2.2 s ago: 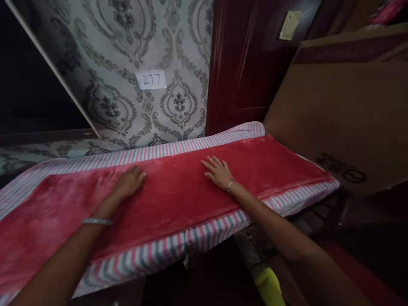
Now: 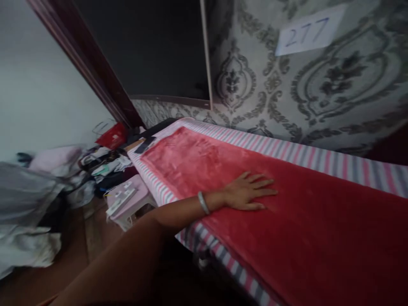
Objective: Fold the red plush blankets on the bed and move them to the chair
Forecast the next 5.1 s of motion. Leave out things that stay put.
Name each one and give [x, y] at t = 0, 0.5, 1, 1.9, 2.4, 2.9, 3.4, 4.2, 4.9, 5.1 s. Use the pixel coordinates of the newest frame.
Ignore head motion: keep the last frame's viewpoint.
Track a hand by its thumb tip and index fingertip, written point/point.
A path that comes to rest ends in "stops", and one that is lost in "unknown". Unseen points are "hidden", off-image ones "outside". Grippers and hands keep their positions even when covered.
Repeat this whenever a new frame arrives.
red plush blanket: [312, 229] [312, 229] [312, 229] [312, 229] [312, 229] [312, 229] [312, 229] [243, 194] [254, 197] [246, 193]
left hand: [266, 209]/[275, 191] [267, 211]/[277, 190] [183, 178]/[190, 176] [147, 168]/[154, 165] [157, 161]/[160, 151] [169, 162]/[170, 152] [170, 164]/[172, 155] [152, 151]/[155, 152] [175, 161]/[180, 153] [175, 160]/[176, 150]

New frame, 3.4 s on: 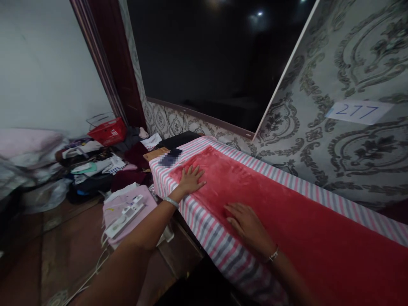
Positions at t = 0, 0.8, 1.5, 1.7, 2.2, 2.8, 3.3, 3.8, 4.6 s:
red plush blanket: [328, 248] [308, 236] [314, 243] [309, 241] [301, 235] [295, 223] [321, 255] stops
left hand: [206, 183]/[205, 172] [190, 165]/[192, 166] [224, 184]/[226, 175] [219, 181]/[218, 170] [203, 175]/[202, 169] [178, 170]/[179, 168] [197, 177]/[195, 167] [195, 176]/[193, 166] [193, 178]/[192, 167]
right hand: [228, 217]/[221, 208] [212, 191]/[214, 178] [213, 174]/[211, 170] [210, 175]/[208, 171] [213, 171]/[206, 167] [214, 171]/[206, 170] [212, 172]/[204, 174] [209, 163]/[208, 161] [205, 157]/[205, 151]

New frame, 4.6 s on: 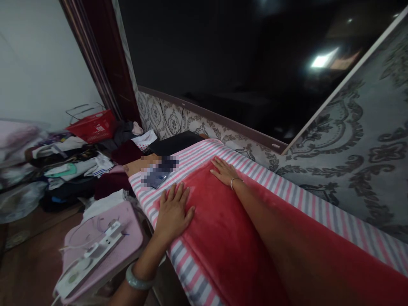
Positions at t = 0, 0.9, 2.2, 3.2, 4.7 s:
left hand: [191, 206]/[189, 189] [192, 202]/[188, 185] [266, 233]/[261, 207] [224, 174]/[221, 163] [312, 270]/[312, 243]
right hand: [208, 171]/[209, 160] [258, 201]/[252, 187] [366, 275]/[358, 251] [360, 277]/[352, 252] [365, 273]/[356, 251]

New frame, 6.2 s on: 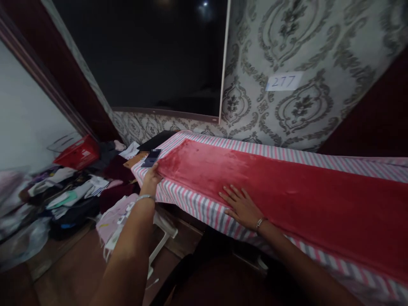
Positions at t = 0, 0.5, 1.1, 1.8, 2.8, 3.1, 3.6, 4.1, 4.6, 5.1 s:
red plush blanket: [287, 200] [299, 200] [302, 196] [310, 198] stops
left hand: [161, 162]/[162, 160] [193, 144]/[193, 140] [244, 202]/[254, 198] [262, 213]/[274, 205] [277, 213]/[276, 194] [278, 214]/[276, 195] [264, 178]/[267, 169] [257, 183]/[252, 171] [229, 167]/[224, 157] [239, 166]/[237, 158]
right hand: [224, 210]/[218, 194] [251, 177]/[240, 171] [257, 163]/[257, 158] unknown

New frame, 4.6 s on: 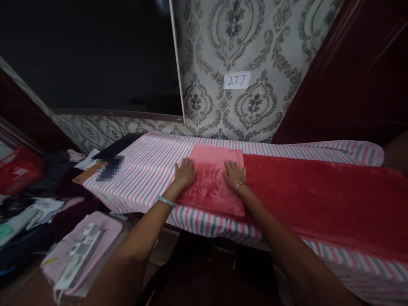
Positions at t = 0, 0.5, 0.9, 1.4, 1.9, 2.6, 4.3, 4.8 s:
left hand: [195, 169]/[191, 160] [205, 167]/[204, 159] unknown
right hand: [224, 170]/[224, 161] [217, 171]/[223, 162] [222, 152]/[227, 146] [222, 155]/[228, 151] [220, 153]/[224, 148] [229, 156]/[236, 151] [221, 158]/[221, 152] [234, 148]/[234, 148]

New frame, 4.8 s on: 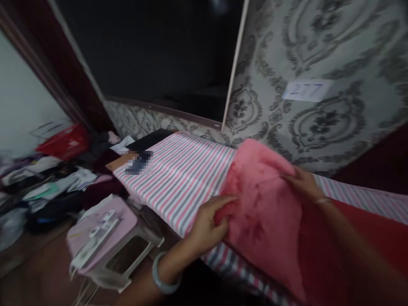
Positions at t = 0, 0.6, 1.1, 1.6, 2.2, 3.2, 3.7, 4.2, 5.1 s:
red plush blanket: [328, 251] [262, 215] [257, 212] [257, 212] [249, 200] [269, 215] [287, 233] [253, 217] [243, 206]
left hand: [226, 219]/[239, 198] [166, 172]/[165, 160] [212, 204]/[215, 187] [211, 197]/[213, 185] [221, 193]/[218, 180] [266, 246]/[271, 226] [274, 246]/[274, 228] [276, 221]/[266, 204] [258, 235]/[250, 204]
right hand: [281, 173]/[280, 172] [236, 145]/[240, 139] [225, 170]/[229, 161] [273, 184]/[274, 172] outside outside outside [317, 238]/[305, 224] [278, 161]/[277, 163]

